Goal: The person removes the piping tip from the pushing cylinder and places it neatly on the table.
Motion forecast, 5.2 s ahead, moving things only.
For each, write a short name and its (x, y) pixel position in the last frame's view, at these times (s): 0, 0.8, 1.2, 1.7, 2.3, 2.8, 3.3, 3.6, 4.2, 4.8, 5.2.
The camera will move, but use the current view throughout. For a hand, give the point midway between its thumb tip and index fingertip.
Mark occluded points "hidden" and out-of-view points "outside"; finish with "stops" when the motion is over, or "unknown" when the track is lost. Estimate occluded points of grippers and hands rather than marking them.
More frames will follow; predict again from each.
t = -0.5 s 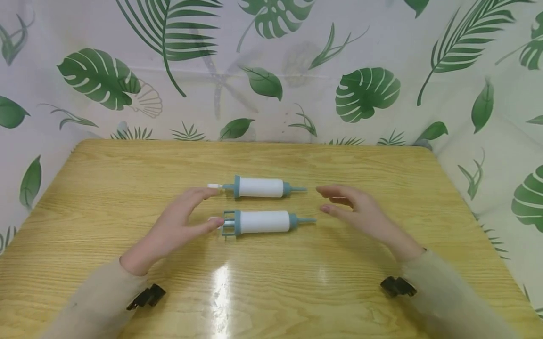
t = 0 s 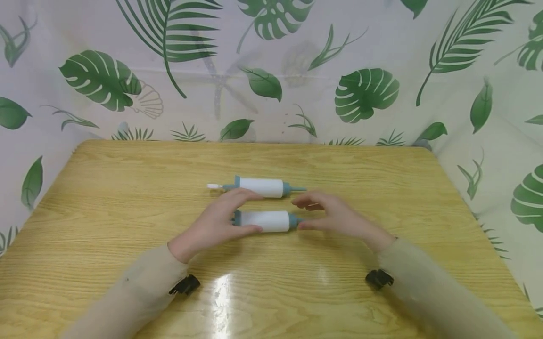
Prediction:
teal piping tip: (302, 220) (305, 220) (306, 219) (307, 218) (312, 215) (312, 218) (312, 221) (311, 221) (311, 219) stops

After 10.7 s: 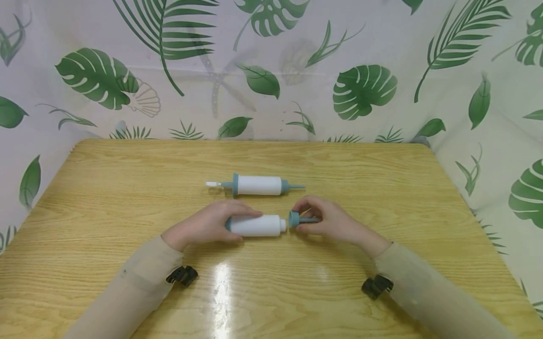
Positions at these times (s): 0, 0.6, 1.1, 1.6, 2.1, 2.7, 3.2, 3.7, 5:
teal screw collar ring: (294, 218) (294, 219) (293, 218) (290, 216) (284, 214) (277, 213) (274, 210) (276, 210) (275, 202)
teal piping tip: (309, 220) (308, 219) (307, 218) (304, 217) (299, 214) (292, 215) (289, 213) (285, 209) (267, 201)
left hand: (262, 222) (262, 220) (263, 217) (267, 213) (277, 209) (286, 211) (283, 208) (284, 207) (282, 199)
right hand: (300, 216) (301, 215) (300, 214) (298, 212) (292, 210) (286, 211) (292, 210) (291, 204) (286, 200)

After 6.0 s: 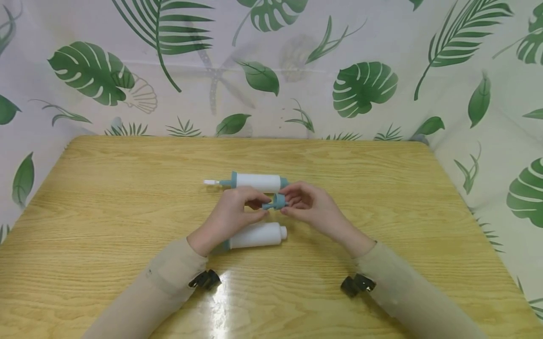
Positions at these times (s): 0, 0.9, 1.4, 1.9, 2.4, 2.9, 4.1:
teal screw collar ring: (279, 201) (305, 205) (323, 207) (337, 218) (337, 228) stops
teal piping tip: (268, 205) (283, 206) (311, 223) (316, 224) (314, 229) (311, 233) (310, 232)
left hand: (278, 205) (284, 207) (311, 221) (318, 223) (317, 225) (312, 230) (286, 192)
right hand: (289, 200) (312, 202) (327, 204) (340, 213) (338, 223) (337, 226) (329, 212)

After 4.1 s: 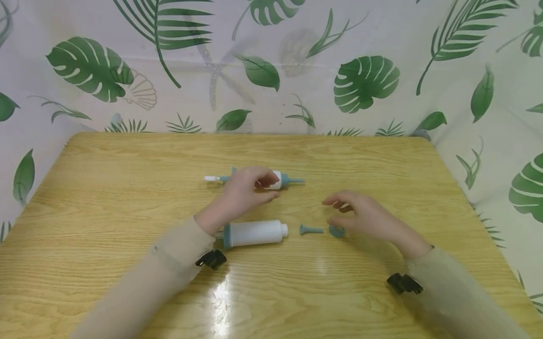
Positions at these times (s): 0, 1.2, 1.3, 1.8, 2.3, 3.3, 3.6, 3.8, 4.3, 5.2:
white piping cylinder with plunger: (275, 181) (275, 181) (275, 181) (259, 178) (258, 178) (258, 174) (258, 174) (258, 173) (257, 169) (257, 175)
left hand: (287, 188) (273, 174) (272, 175) (269, 182) (268, 181) (267, 177) stops
right hand: (329, 208) (289, 177) stops

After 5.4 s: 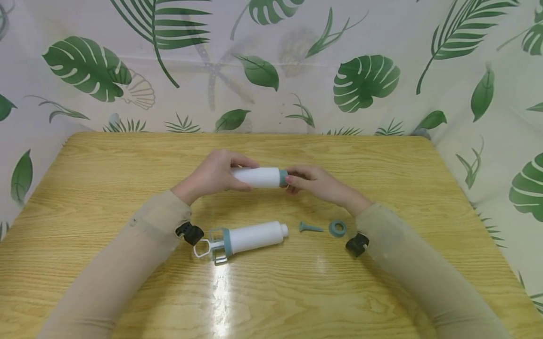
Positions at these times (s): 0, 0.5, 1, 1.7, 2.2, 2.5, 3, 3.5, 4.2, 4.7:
white piping cylinder with plunger: (255, 177) (255, 178) (255, 178) (254, 177) (252, 175) (247, 168) (245, 175) (247, 179) stops

